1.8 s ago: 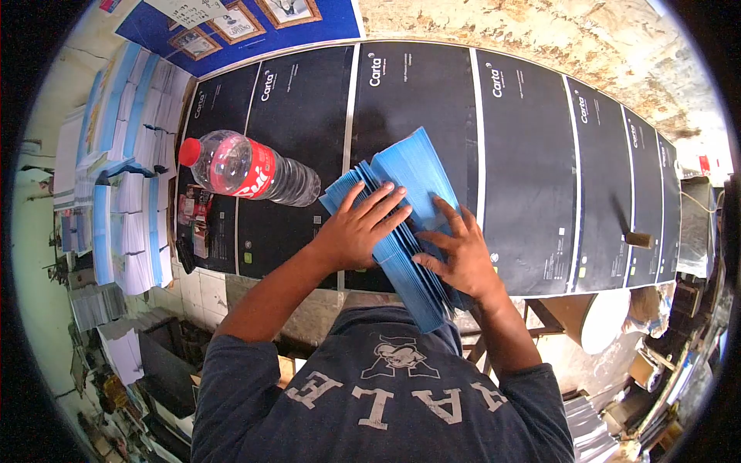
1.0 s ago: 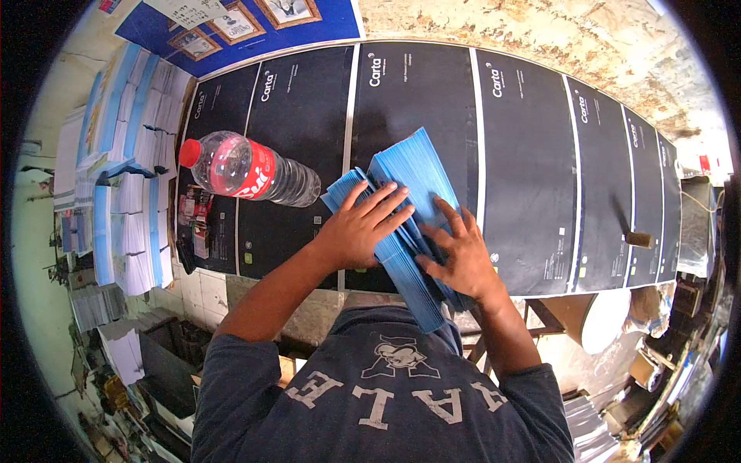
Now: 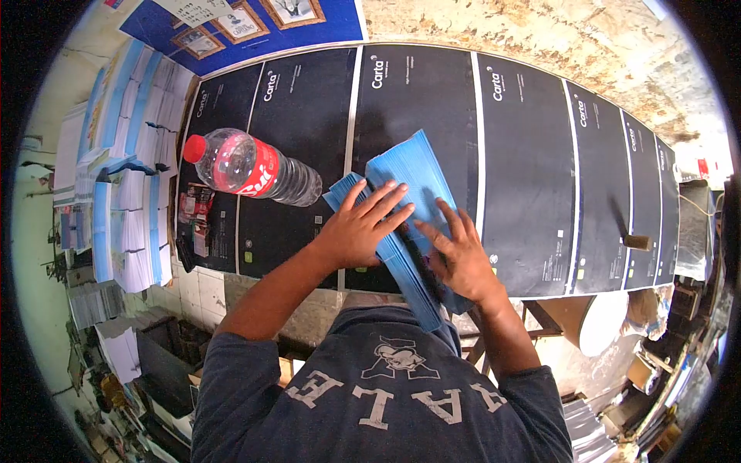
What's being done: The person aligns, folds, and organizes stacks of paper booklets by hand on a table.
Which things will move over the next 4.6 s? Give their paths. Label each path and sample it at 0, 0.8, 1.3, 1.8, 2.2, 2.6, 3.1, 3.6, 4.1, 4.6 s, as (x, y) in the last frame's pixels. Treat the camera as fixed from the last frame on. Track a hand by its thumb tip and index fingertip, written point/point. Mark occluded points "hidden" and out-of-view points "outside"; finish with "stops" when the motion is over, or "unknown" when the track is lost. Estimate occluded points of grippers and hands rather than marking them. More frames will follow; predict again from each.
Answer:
right hand: (426, 259)/(423, 239) (416, 263)/(422, 241) (412, 267)/(420, 241) (415, 267)/(422, 242) (412, 266)/(417, 245) (409, 271)/(419, 245) (411, 268)/(417, 243) (408, 275)/(414, 250) (414, 270)/(419, 246) (408, 278)/(416, 248)

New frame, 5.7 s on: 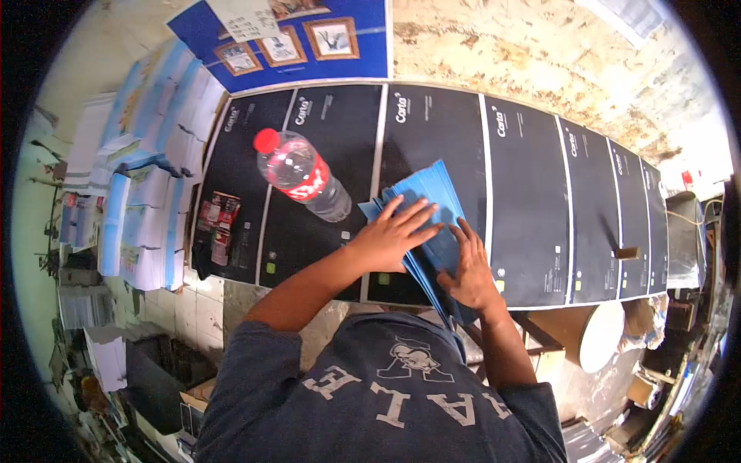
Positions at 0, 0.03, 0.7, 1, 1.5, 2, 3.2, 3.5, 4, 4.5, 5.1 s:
stack of blue paper booklets: (431, 241) (388, 269) (305, 367) (333, 413) hidden hidden (615, 397) (607, 374) outside (435, 276) (393, 139)
left hand: (411, 269)/(440, 227) (408, 268)/(440, 226) (445, 265)/(449, 240) (446, 275)/(443, 244) (446, 274)/(445, 249) (394, 276)/(396, 232) (393, 274)/(375, 236) (390, 266)/(380, 241) (402, 272)/(390, 250) (399, 257)/(394, 251) (403, 146)/(399, 150)
right hand: (447, 276)/(456, 225) (446, 277)/(456, 225) (480, 286)/(491, 244) (488, 288)/(500, 249) (501, 288)/(509, 261) (504, 292)/(513, 261) (500, 272)/(505, 240) (501, 262)/(504, 238) (500, 257)/(497, 236) (444, 173)/(438, 155) (491, 205)/(487, 188)

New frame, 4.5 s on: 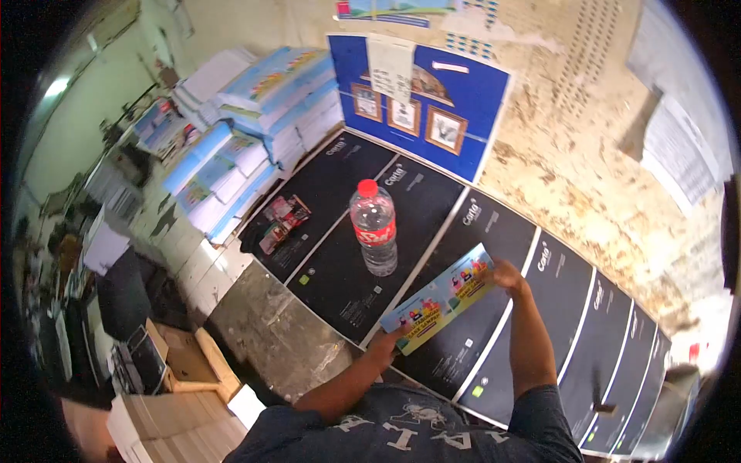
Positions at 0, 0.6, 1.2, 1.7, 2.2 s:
stack of blue paper booklets: (441, 300) (452, 233) (191, 322) hidden hidden
left hand: (410, 325)/(409, 321) (458, 244)/(453, 246) (310, 371)/(306, 362) (225, 395)/(225, 393) (202, 380)/(205, 385)
right hand: (479, 279)/(481, 264) (503, 320)/(506, 306) (215, 421)/(199, 381) (82, 362)/(80, 349) (81, 242)/(82, 242)

